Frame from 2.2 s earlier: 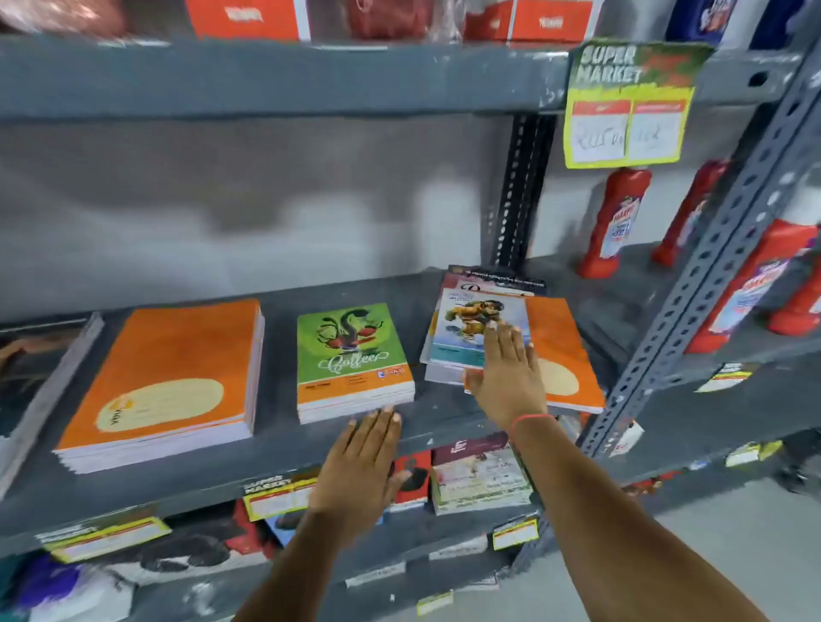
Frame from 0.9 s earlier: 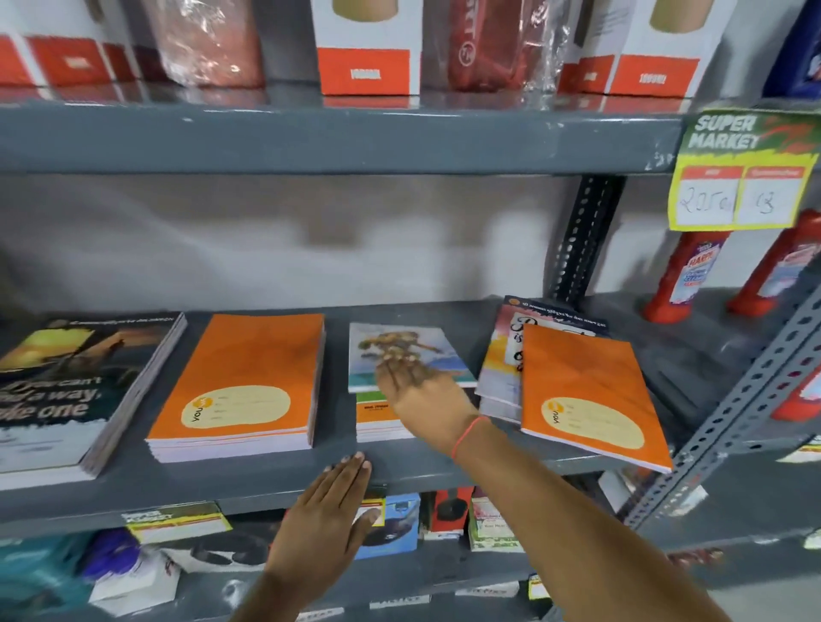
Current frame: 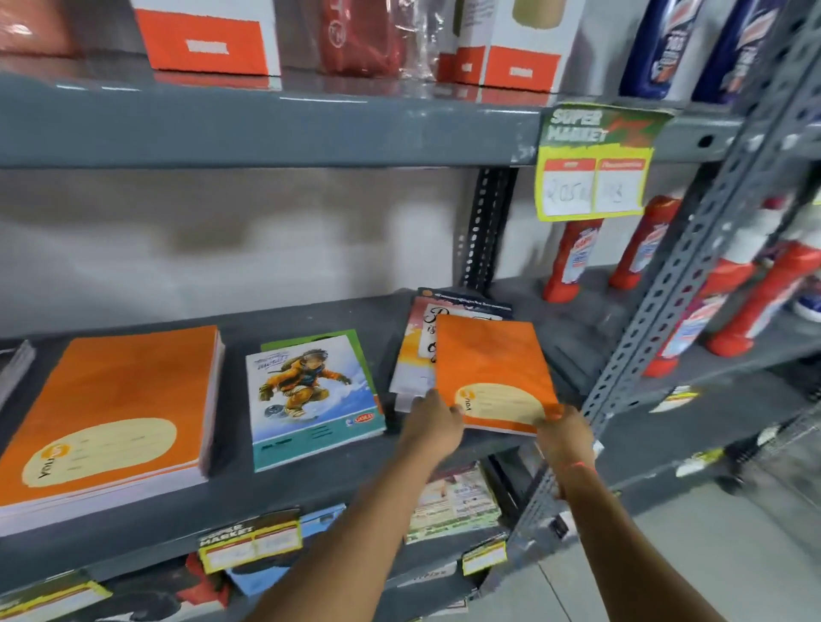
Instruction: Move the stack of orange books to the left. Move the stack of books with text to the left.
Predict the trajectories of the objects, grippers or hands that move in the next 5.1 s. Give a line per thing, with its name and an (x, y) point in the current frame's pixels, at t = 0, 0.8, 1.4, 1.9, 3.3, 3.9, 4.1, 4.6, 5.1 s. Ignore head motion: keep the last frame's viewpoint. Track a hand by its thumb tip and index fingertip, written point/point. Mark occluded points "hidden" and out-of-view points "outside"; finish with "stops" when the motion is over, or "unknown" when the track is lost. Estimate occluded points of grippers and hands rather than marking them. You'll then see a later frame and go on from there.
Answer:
small booklet with snowboarder cover: (312, 398) (312, 398) (312, 398) (295, 395) (309, 397) stops
orange notebook: (493, 372) (320, 329) (89, 421) (110, 420) stops
'Present is a gift' notebook: (426, 344) (426, 344) (426, 344) (426, 344) (494, 316) (273, 318) (17, 364) outside outside
left hand: (456, 402)/(441, 402) (264, 378)/(270, 378) outside (181, 395)/(189, 378) (431, 334)/(432, 333) (200, 357)/(193, 353) outside outside outside
right hand: (551, 430)/(550, 424) (389, 367)/(393, 360) (166, 463)/(187, 454) (299, 381)/(310, 366) (513, 367)/(518, 370) (348, 347)/(363, 341) (169, 382)/(179, 377) outside outside

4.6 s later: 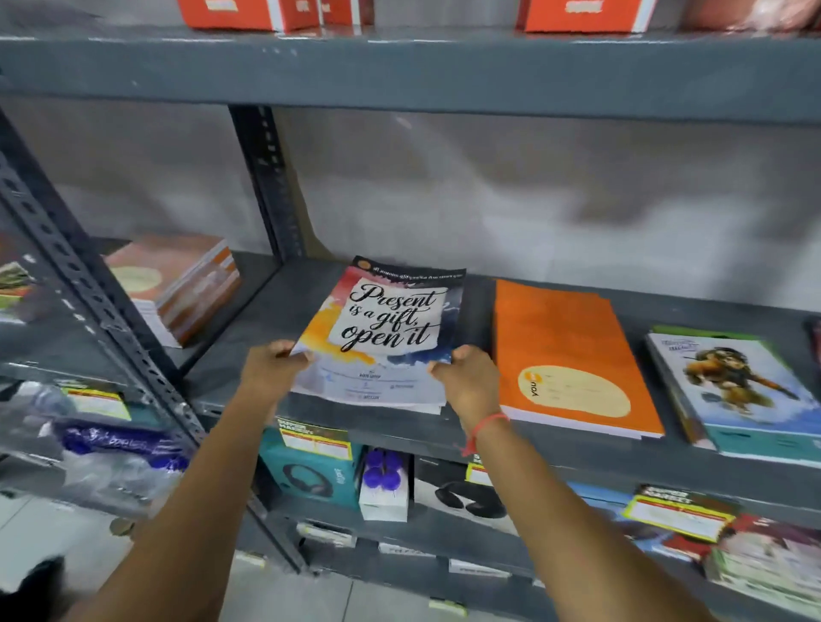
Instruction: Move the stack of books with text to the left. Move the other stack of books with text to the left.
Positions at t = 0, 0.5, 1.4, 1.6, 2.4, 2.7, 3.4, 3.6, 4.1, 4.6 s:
'Present is a gift' notebook: (382, 331) (381, 337) hidden hidden hidden hidden (337, 335) (337, 335) hidden hidden
'Present is a gift' notebook: outside outside outside outside outside outside (665, 307) (491, 317) (375, 333) (375, 342)
left hand: (312, 353)/(301, 363) (298, 355)/(290, 361) outside outside outside outside (549, 309)/(539, 306) (404, 333)/(397, 336) (288, 356)/(298, 350) (273, 338)/(294, 342)
right hand: (430, 363)/(450, 371) (427, 368)/(444, 357) outside outside outside outside (731, 360)/(751, 361) (550, 360)/(567, 360) (426, 377)/(441, 385) (460, 356)/(465, 354)

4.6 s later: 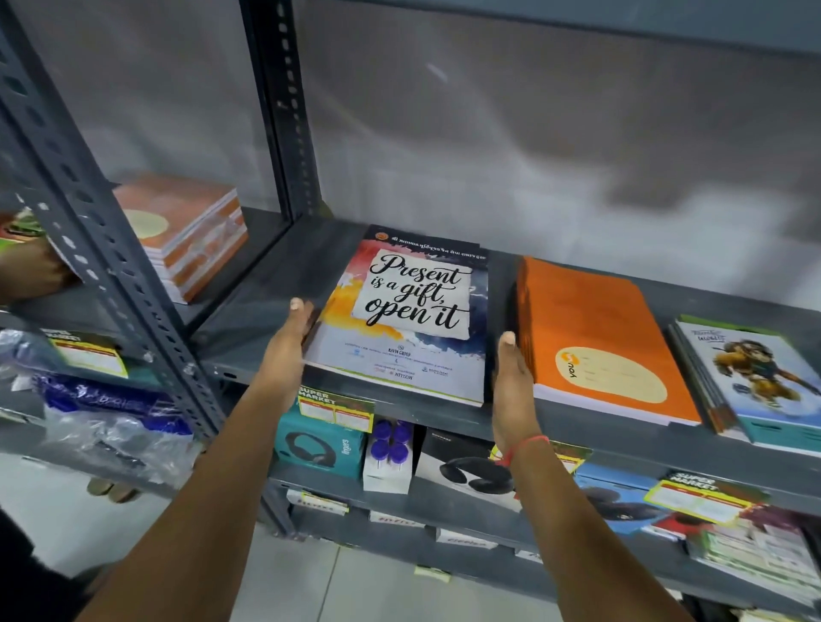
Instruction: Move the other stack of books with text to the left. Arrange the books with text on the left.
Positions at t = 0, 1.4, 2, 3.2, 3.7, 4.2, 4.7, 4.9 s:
'Present is a gift' notebook: (408, 312) (404, 307) (408, 305) (408, 295) (411, 290) stops
left hand: (299, 299)/(316, 306) (316, 344)/(316, 302) (320, 364)/(318, 319) (320, 352)/(318, 324) (319, 340)/(316, 320) (317, 341)/(316, 318) (313, 344)/(311, 317) (313, 343)/(308, 317)
right hand: (500, 332)/(497, 331) (456, 361)/(483, 329) (453, 406)/(470, 353) (457, 387)/(473, 352) (457, 375)/(474, 347) stops

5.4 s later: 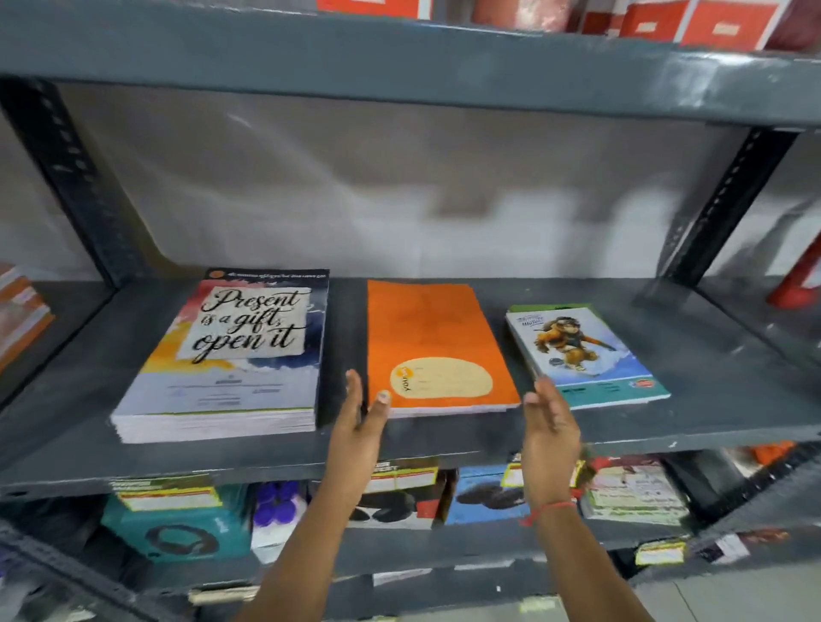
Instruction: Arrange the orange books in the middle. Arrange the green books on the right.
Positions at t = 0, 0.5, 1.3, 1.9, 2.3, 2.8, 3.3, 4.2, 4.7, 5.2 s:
left hand: (392, 391)/(360, 361) (387, 404)/(372, 364) (382, 400)/(371, 367) (379, 396)/(370, 370) (377, 395)/(369, 372) (375, 398)/(366, 374) (372, 398)/(365, 374) (584, 410)/(540, 364) (582, 412)/(539, 361) (574, 406)/(539, 362)
right hand: (527, 394)/(535, 374) (500, 409)/(509, 366) (499, 399)/(501, 367) (497, 397)/(501, 366) (498, 397)/(502, 367) (499, 395)/(502, 366) (501, 394)/(504, 367) (656, 361)/(636, 365) (640, 404)/(631, 353) (641, 410)/(636, 353)

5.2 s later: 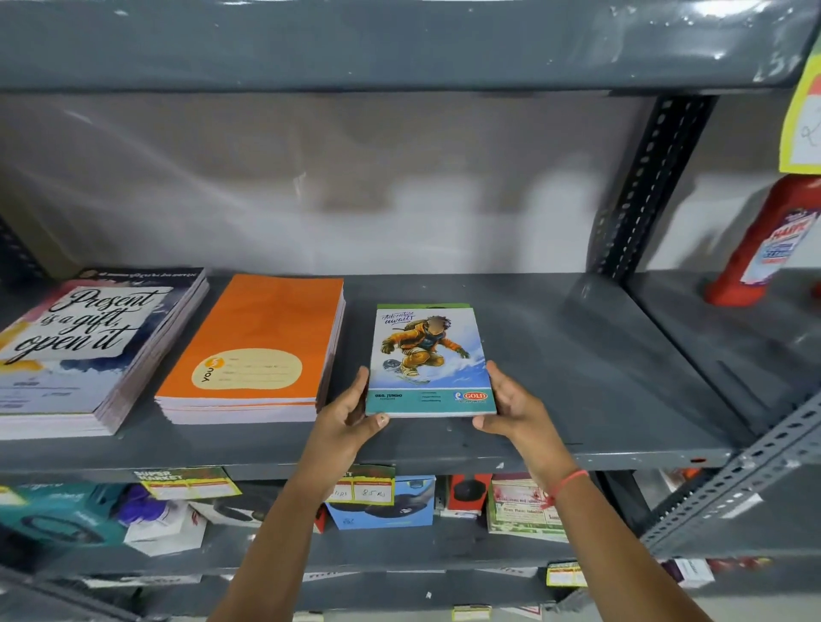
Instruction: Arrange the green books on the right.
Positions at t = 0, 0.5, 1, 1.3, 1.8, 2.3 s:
stack of small green books: (426, 307) (429, 412) stops
left hand: (385, 420)/(366, 369) (376, 411)/(369, 374) (375, 406)/(368, 376) (372, 403)/(365, 378) (366, 404)/(362, 382) (362, 396)/(360, 381)
right hand: (473, 425)/(478, 361) (475, 420)/(479, 371) (473, 413)/(479, 373) (473, 412)/(479, 375) (475, 408)/(481, 373) (499, 423)/(488, 387)

